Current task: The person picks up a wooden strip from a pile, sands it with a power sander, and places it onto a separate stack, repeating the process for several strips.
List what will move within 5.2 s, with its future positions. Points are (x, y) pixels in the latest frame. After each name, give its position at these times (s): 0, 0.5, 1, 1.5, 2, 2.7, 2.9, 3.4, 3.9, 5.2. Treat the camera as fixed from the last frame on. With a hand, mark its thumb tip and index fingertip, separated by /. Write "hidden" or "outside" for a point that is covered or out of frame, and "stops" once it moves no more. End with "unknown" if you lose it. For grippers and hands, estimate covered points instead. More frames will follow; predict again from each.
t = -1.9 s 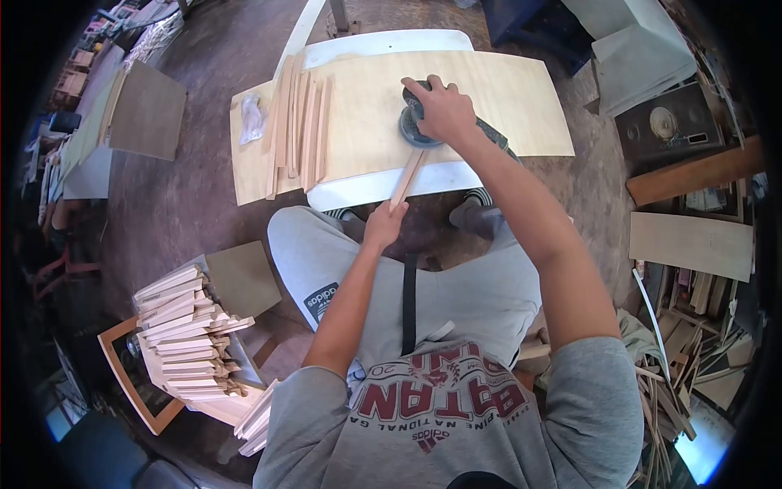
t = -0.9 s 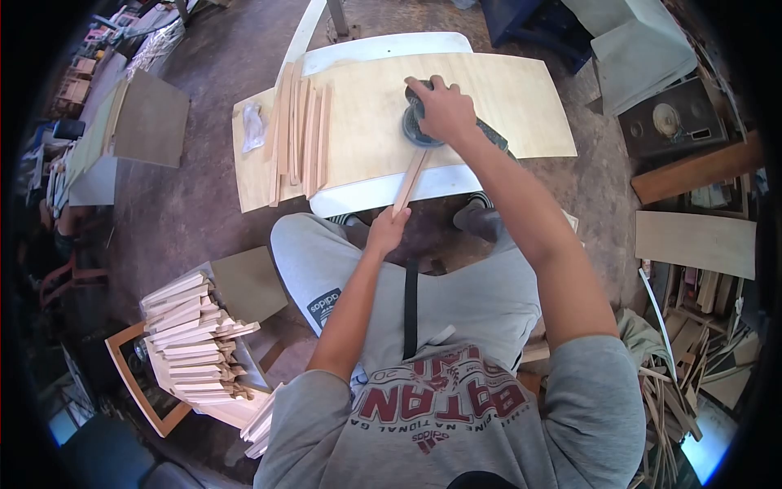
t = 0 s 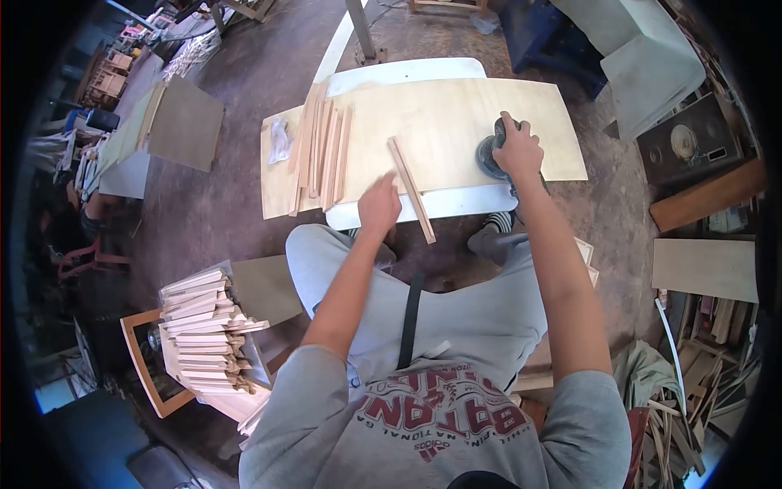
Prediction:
dark green orbital sander: (497, 152) (499, 150) (411, 187) (408, 154) (407, 176) (408, 159) (415, 153) (409, 165) (404, 203) (465, 162)
light wooden strip: (412, 189) (411, 171) (406, 209) (411, 198) (414, 210) (414, 207) (413, 204) (412, 207) (408, 199) (206, 392)
left hand: (394, 189)/(396, 178) (396, 195)/(392, 195) (417, 228)/(412, 237) (422, 239)/(415, 238) (425, 240)/(418, 237) (423, 242)/(417, 237) (424, 240)/(417, 235) (421, 242)/(415, 238) (418, 241)/(412, 238) (212, 386)/(213, 391)
right hand: (502, 152)/(504, 114) (499, 150)/(501, 114) (419, 198)/(404, 154) (415, 158)/(399, 116) (417, 184)/(400, 143) (419, 165)/(397, 126) (426, 155)/(408, 117) (420, 170)/(400, 133) (420, 215)/(398, 173) (468, 151)/(461, 111)

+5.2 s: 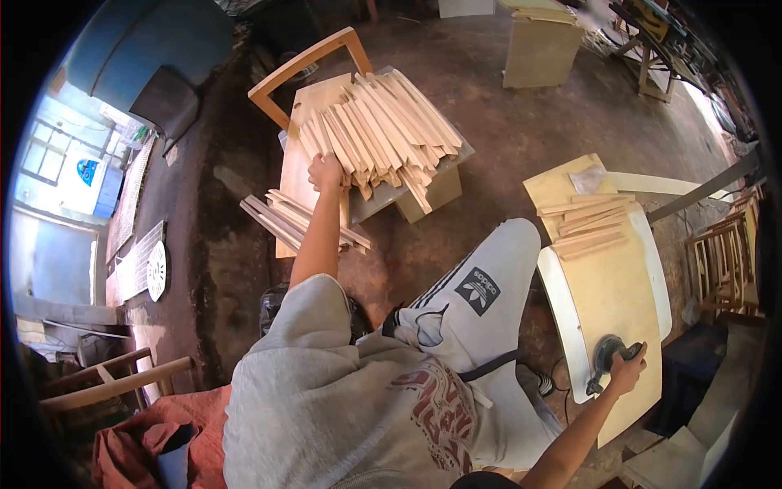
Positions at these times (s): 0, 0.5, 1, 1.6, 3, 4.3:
dark green orbital sander: (611, 357) (612, 353) (612, 360) (606, 324) (601, 315) (618, 327)
light wooden strip: (594, 248) (594, 248) (591, 293) (570, 317) (563, 318) (569, 322)
left hand: (326, 156)/(316, 157) (579, 246)/(580, 235) (566, 301)/(561, 293) (551, 326)/(546, 315) (545, 320)/(545, 312) (544, 321)/(544, 312)
right hand: (620, 357)/(647, 342) (617, 354)/(644, 341) (614, 365)/(641, 349) (605, 336)/(628, 305) (600, 325)/(619, 294) (618, 327)/(639, 304)

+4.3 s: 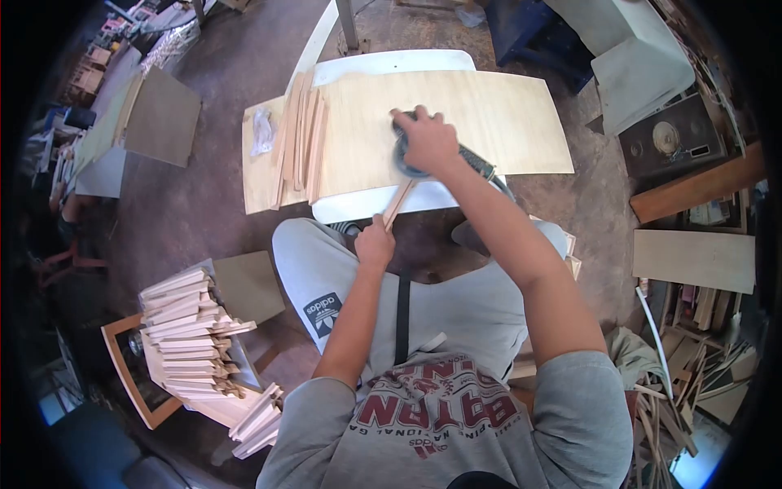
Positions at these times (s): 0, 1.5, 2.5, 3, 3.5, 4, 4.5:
dark green orbital sander: (414, 149) (417, 183) (390, 160) (387, 148) (386, 155) (385, 163) (398, 140)
right hand: (414, 149)/(395, 115) (429, 191)/(416, 147) (405, 169)/(386, 125) (399, 155)/(382, 112) (399, 163)/(379, 121) (398, 170)/(378, 128) (408, 136)/(398, 96)

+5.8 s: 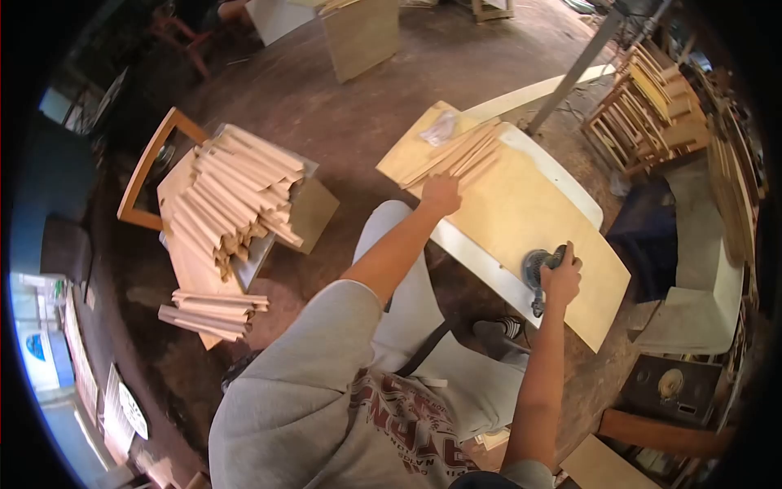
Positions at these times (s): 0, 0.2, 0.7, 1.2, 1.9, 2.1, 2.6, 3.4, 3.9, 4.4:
dark green orbital sander: (541, 269) (543, 271) (544, 271) (537, 270) (518, 242) (519, 240) (505, 249) (512, 250) (524, 240) (532, 240)
light wooden strip: (474, 174) (475, 172) (494, 186) (496, 257) (489, 264) (489, 263) (486, 266) (487, 265) (489, 263) (492, 262)
left hand: (456, 194)/(453, 182) (457, 196)/(455, 181) (471, 207)/(461, 197) (472, 280)/(461, 279) stops
right hand: (549, 267)/(570, 242) (550, 273)/(573, 246) (550, 273)/(573, 248) (542, 278)/(558, 242) (522, 254)/(528, 215) (523, 251)/(531, 212) (507, 259)/(517, 220) (512, 263)/(524, 225) (526, 251)/(540, 214) (535, 249)/(549, 214)

